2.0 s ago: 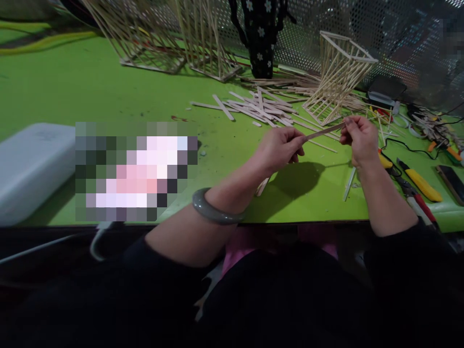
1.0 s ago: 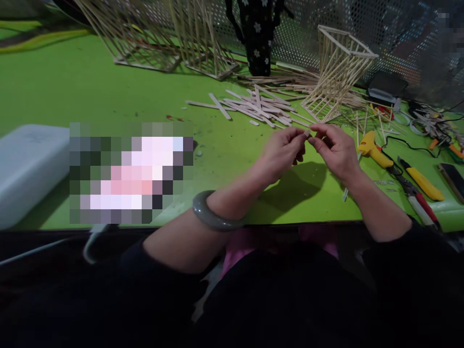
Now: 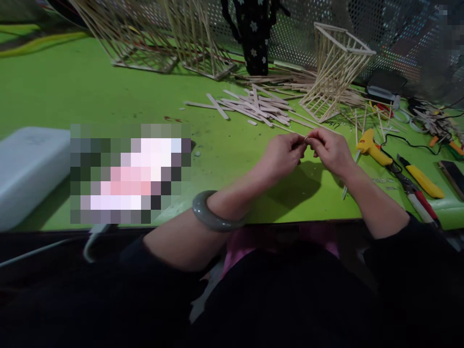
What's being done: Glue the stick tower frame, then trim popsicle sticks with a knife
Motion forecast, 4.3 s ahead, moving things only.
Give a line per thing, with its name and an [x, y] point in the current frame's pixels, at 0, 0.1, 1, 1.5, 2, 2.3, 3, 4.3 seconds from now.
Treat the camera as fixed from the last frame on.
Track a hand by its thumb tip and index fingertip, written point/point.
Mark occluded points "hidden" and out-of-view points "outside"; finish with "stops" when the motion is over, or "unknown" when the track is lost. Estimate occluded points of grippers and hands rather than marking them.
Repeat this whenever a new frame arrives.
right hand: [305, 138]/[303, 141] [305, 137]/[303, 142] [306, 133]/[304, 141] [306, 133]/[308, 143] [308, 136]/[311, 147] [326, 123]/[324, 134] [310, 142]/[307, 144] [302, 139]/[306, 143]

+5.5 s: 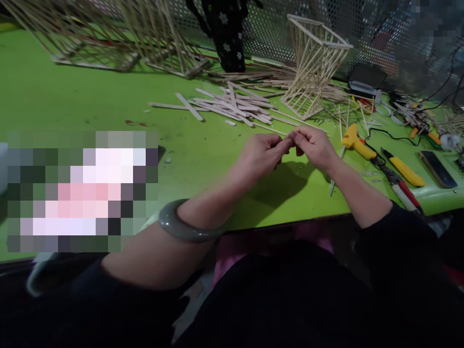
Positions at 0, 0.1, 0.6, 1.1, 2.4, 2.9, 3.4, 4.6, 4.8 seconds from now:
left hand: [293, 139]/[285, 157] [294, 137]/[284, 156] [292, 134]/[283, 157] [288, 144]/[287, 157] [285, 146]/[283, 161] [289, 142]/[285, 158] [289, 140]/[292, 151] stops
right hand: [282, 129]/[287, 143] [282, 132]/[286, 142] [287, 146]/[285, 143] [291, 136]/[287, 138] [288, 139]/[288, 142] [293, 136]/[290, 137] [292, 125]/[287, 132] [313, 112]/[313, 118] [301, 114]/[305, 125]

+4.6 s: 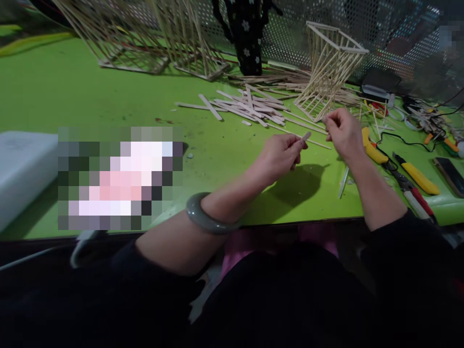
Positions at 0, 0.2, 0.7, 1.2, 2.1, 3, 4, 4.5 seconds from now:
flat wooden popsicle stick: [304, 138] [302, 137] [309, 128] [300, 138] [302, 135] [301, 137] [300, 136] [292, 146]
flat wooden popsicle stick: hidden hidden [259, 178] [259, 178] [292, 134] [299, 134] [296, 134] [287, 147]
left hand: [303, 142]/[305, 152] [304, 143]/[303, 151] [289, 135]/[291, 143] [276, 146]/[264, 150] [292, 130]/[290, 131] [304, 131]/[302, 134] [291, 108]/[293, 108] [300, 159]/[302, 164]
right hand: [326, 115]/[325, 122] [315, 117]/[317, 128] [324, 120]/[325, 125] [305, 152]/[305, 152] [298, 146]/[303, 145] [296, 146]/[304, 148] [302, 154]/[303, 153] [299, 165]/[297, 165]

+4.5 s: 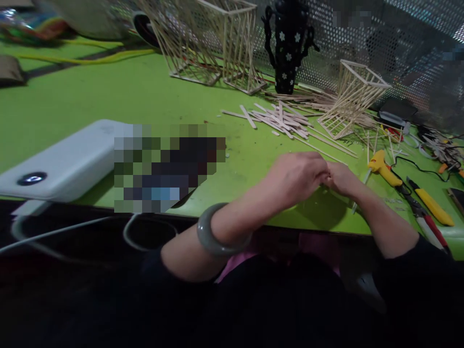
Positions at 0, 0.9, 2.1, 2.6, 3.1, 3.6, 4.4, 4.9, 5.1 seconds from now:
flat wooden popsicle stick: [315, 160] [300, 171] stops
flat wooden popsicle stick: [315, 159] [300, 171] stops
left hand: [323, 172]/[323, 176] [200, 163]/[158, 134] [225, 154]/[198, 130] [216, 162]/[196, 133] [207, 167]/[192, 134] [212, 161]/[195, 131] [200, 165]/[164, 133] [210, 163]/[185, 133] [214, 162]/[195, 133]

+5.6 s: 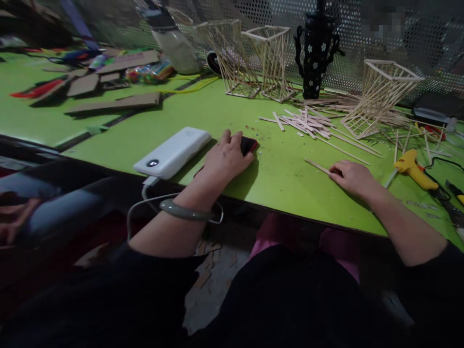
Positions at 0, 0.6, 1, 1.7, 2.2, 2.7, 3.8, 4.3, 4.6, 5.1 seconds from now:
left hand: [253, 152]/[241, 133] [249, 157]/[240, 134] [248, 157]/[239, 134] [231, 173]/[220, 152] [289, 213]/[293, 207] [290, 221]/[296, 213] [288, 225]/[297, 218] [287, 224]/[296, 215] [288, 222]/[294, 216] [288, 221]/[292, 221]
right hand: [329, 174]/[329, 175] [329, 174]/[329, 175] [329, 174]/[329, 175] [330, 174]/[331, 175] [290, 165]/[289, 166] [251, 160]/[236, 152] [235, 172]/[218, 165] [253, 154]/[242, 149] [252, 161]/[238, 158] [247, 169]/[233, 166]

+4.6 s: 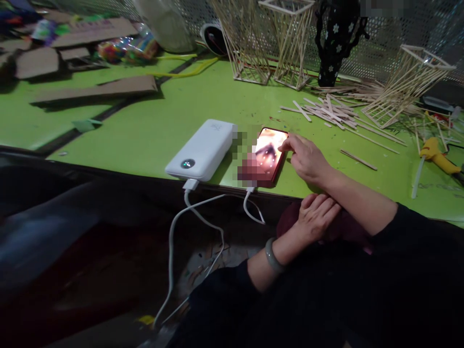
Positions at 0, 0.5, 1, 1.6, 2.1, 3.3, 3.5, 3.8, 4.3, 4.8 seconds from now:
flat wooden popsicle stick: [359, 159] [359, 159] [359, 159] [359, 159] [359, 159] [352, 157] [353, 156] [355, 158] [389, 125] [378, 128]
flat wooden popsicle stick: [359, 159] [359, 159] [359, 159] [359, 159] [359, 159] [352, 157] [353, 156] [355, 158] [389, 125] [378, 128]
left hand: [337, 211]/[341, 205] [336, 211]/[338, 210] [336, 211]/[339, 208] [336, 213]/[339, 210] [338, 214]/[338, 211] [341, 210]/[346, 200] [341, 210]/[345, 200] [347, 206]/[349, 198] [371, 131]/[366, 118] [376, 122]/[376, 127]
right hand: [294, 154]/[279, 152] [288, 162]/[272, 160] [291, 159]/[274, 158] [282, 164]/[262, 160] [278, 166]/[259, 161] [355, 161]/[355, 156] [358, 163]/[357, 159] [362, 162]/[356, 162] [378, 137]/[377, 136] [371, 142]/[370, 142]

